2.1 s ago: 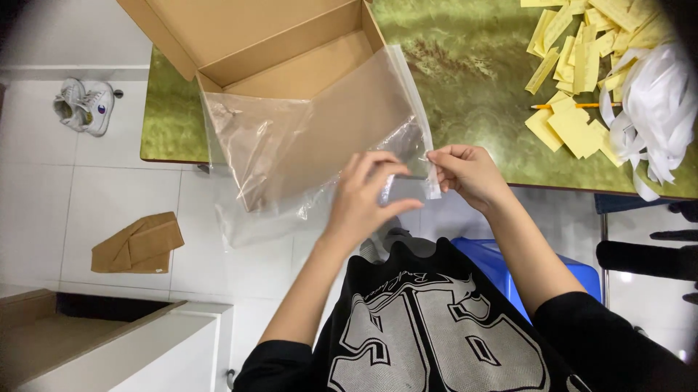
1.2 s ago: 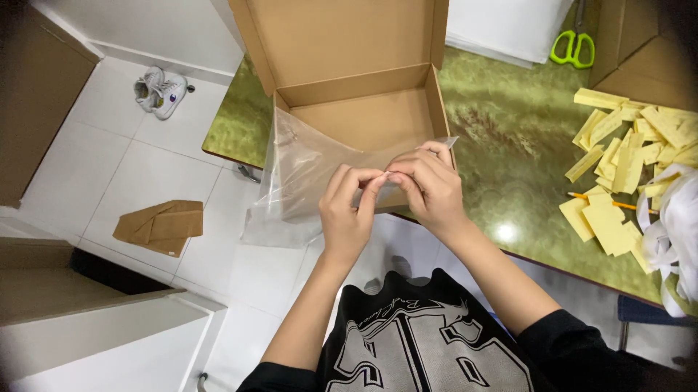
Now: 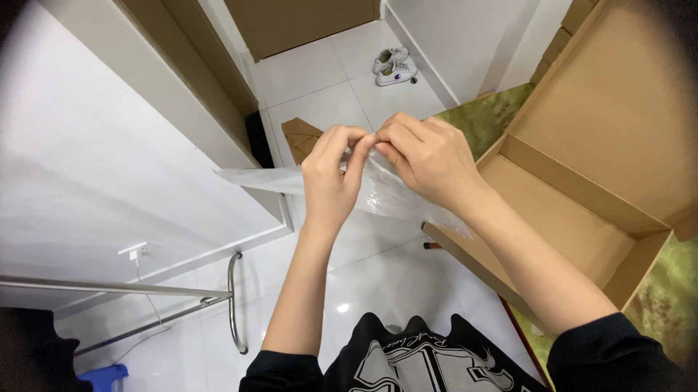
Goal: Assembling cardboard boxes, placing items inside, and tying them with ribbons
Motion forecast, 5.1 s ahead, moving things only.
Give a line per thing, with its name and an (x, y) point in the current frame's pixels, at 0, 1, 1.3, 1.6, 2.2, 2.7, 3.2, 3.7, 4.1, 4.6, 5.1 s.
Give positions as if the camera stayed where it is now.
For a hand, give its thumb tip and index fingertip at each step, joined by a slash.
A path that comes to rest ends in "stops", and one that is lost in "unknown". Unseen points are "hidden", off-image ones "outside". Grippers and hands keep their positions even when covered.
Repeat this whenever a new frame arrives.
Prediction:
clear plastic zip bag: (365, 187) (336, 254) (337, 259) (325, 244) (297, 231) (334, 209) (328, 275) (317, 267) (335, 227) (411, 185) (488, 220)
left hand: (373, 135)/(371, 145) (328, 183)/(330, 199) (318, 187)/(319, 207) (221, 192)/(237, 210) (189, 191)/(207, 204) (196, 235)/(260, 224) (255, 244)/(263, 239) (253, 252)/(258, 240) (244, 225)/(247, 227) (310, 177)/(308, 148) (411, 196)/(404, 198)
right hand: (375, 142)/(383, 145) (335, 189)/(341, 198) (322, 195)/(331, 206) (354, 194)/(361, 203) (370, 228)/(362, 220) (396, 146)/(393, 154) (379, 216)/(371, 229) (374, 221)/(373, 223) (411, 176)/(407, 177) (513, 174)/(519, 136) (565, 228)/(576, 215)

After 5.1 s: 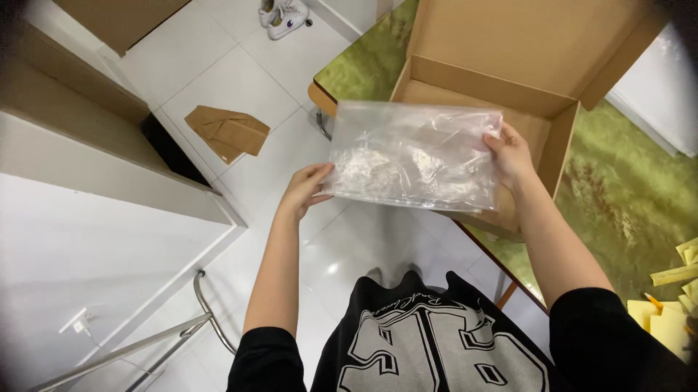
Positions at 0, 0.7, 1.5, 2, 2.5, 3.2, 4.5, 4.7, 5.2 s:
clear plastic zip bag: (414, 156) (423, 157) (425, 160) (420, 173) (532, 172) outside outside stops
plain cardboard box: (502, 93) (502, 93) (502, 93) (502, 93) (502, 93) (502, 93) (502, 93) (500, 103) (493, 117)
left hand: (332, 161)/(329, 164) (322, 187)/(324, 191) (346, 178)/(347, 180) (341, 175)/(343, 182) (454, 149)/(457, 143) outside/(685, 64) (533, 157)/(539, 150) (454, 150)/(461, 143) (382, 165)/(377, 156)
right hand: (483, 136)/(490, 120) (493, 172)/(497, 176) (496, 182)/(502, 178) (479, 209)/(473, 213) (622, 252)/(622, 239) outside outside (657, 29)/(656, 55) (643, 84)/(631, 100)

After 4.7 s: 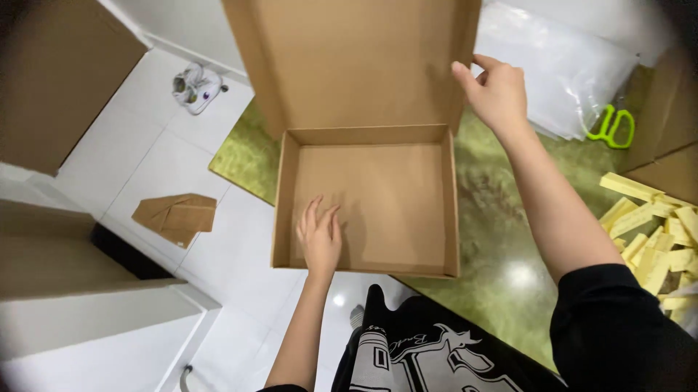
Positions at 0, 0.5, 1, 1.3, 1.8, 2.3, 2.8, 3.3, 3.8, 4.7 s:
plain cardboard box: (369, 152) (373, 163) (387, 187) (386, 195) (379, 199) (394, 190) (396, 170) (392, 170) (393, 169) (395, 175)
left hand: (334, 217)/(338, 208) (269, 254)/(267, 242) (262, 245)/(276, 231) (264, 244)/(285, 241) (284, 247)/(283, 234) (226, 221)/(252, 201) (195, 203)/(231, 190) (203, 205)/(231, 190) (206, 203)/(233, 191) (204, 207)/(226, 178)
right hand: (456, 66)/(469, 85) (468, 115)/(464, 132) (489, 205)/(520, 150) (468, 257)/(529, 230) (469, 294)/(472, 246) (507, 230)/(517, 192) (564, 213)/(576, 146) (583, 216)/(588, 148) (584, 213)/(586, 143) (557, 185)/(548, 158)

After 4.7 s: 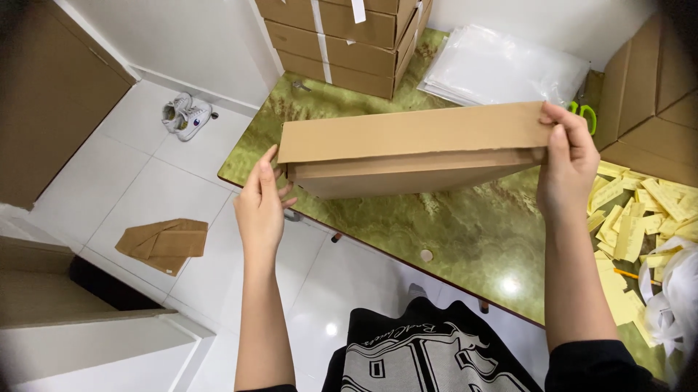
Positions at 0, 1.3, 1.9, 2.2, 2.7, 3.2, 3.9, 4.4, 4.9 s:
plain cardboard box: (414, 147) (685, 50) outside outside outside outside hidden hidden hidden
cardboard box with white ribbon: (344, 5) (344, 5) (344, 5) (344, 5) (344, 5) (344, 5) (344, 5) (344, 5) outside
white ribbon: (358, 10) (358, 10) (358, 10) (358, 10) (358, 10) (358, 10) (358, 10) (358, 10) outside
left hand: (263, 164)/(273, 146) (501, 103)/(516, 87) outside outside outside (584, 124)/(580, 105) (351, 68)/(354, 60) (319, 61)/(325, 56) (311, 59)/(318, 55)
right hand: (557, 126)/(547, 108) outside outside outside outside (636, 172)/(659, 164) (420, 29)/(414, 31) outside/(396, 18) outside

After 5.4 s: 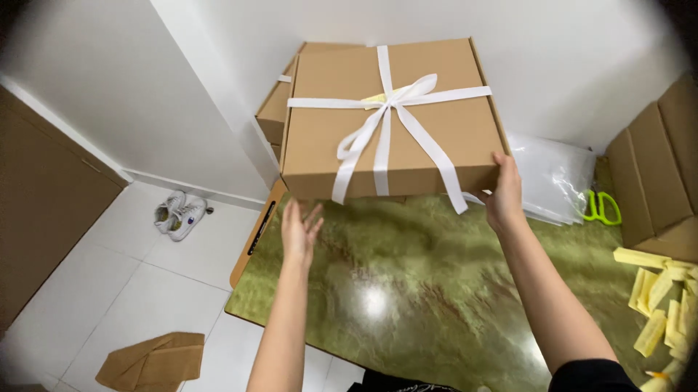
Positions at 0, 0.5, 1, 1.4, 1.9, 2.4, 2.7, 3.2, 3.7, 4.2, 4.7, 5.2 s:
cardboard box with white ribbon: (390, 118) (478, 260) (455, 278) (464, 274) stops
white ribbon: (390, 101) (479, 253) (464, 279) (462, 278) (462, 278) (462, 278) (462, 278) (462, 278) (462, 277) (469, 281) (453, 279) (449, 274)
folded yellow paper note: (375, 100) (472, 245) (457, 268) (461, 273) (480, 257) (677, 314) outside stops
left hand: (295, 200)/(296, 198) (382, 255)/(372, 237) (396, 271)/(389, 247) (446, 292)/(448, 272) (449, 284)/(445, 263) (558, 296)/(565, 290) (556, 298)/(561, 293) (461, 310)/(434, 288) (450, 332)/(440, 312) (421, 318)/(423, 316) (397, 309)/(399, 309) (354, 292)/(340, 279)
right hand: (495, 149)/(493, 152) (618, 313)/(606, 308) (533, 271)/(533, 259) (479, 261)/(483, 261) (504, 255)/(509, 244) outside/(697, 327) (672, 302)/(679, 292) (506, 308)/(507, 298) (486, 299)/(493, 300) (598, 271)/(602, 279) (604, 280)/(611, 261) (451, 320)/(457, 306)

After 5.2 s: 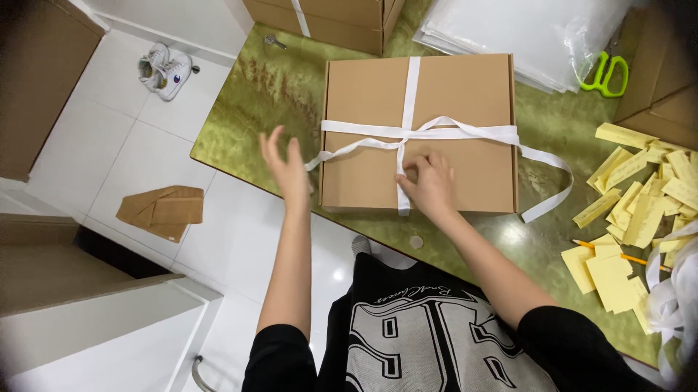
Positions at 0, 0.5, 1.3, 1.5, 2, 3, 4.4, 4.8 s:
cardboard box with white ribbon: (419, 133) (419, 133) (419, 133) (419, 133) (419, 133) (417, 134) (409, 121) (410, 108)
white ribbon: (406, 135) (447, 133) (495, 126) (479, 118) (391, 115) (416, 126) (408, 106) (404, 89)
left hand: (293, 139)/(280, 126) (423, 123)/(421, 113) (492, 78)/(494, 72) (462, 24)/(471, 11) (285, 33)/(271, 7) (347, 125)/(333, 103) (329, 192)/(321, 195) (315, 164)/(300, 154)
right hand: (398, 179)/(407, 168) (498, 157)/(492, 151) (591, 188)/(582, 178) (498, 181)/(494, 169) (501, 151)/(510, 132) (490, 157)/(502, 137) (454, 178)/(443, 192) (440, 151)/(447, 167)

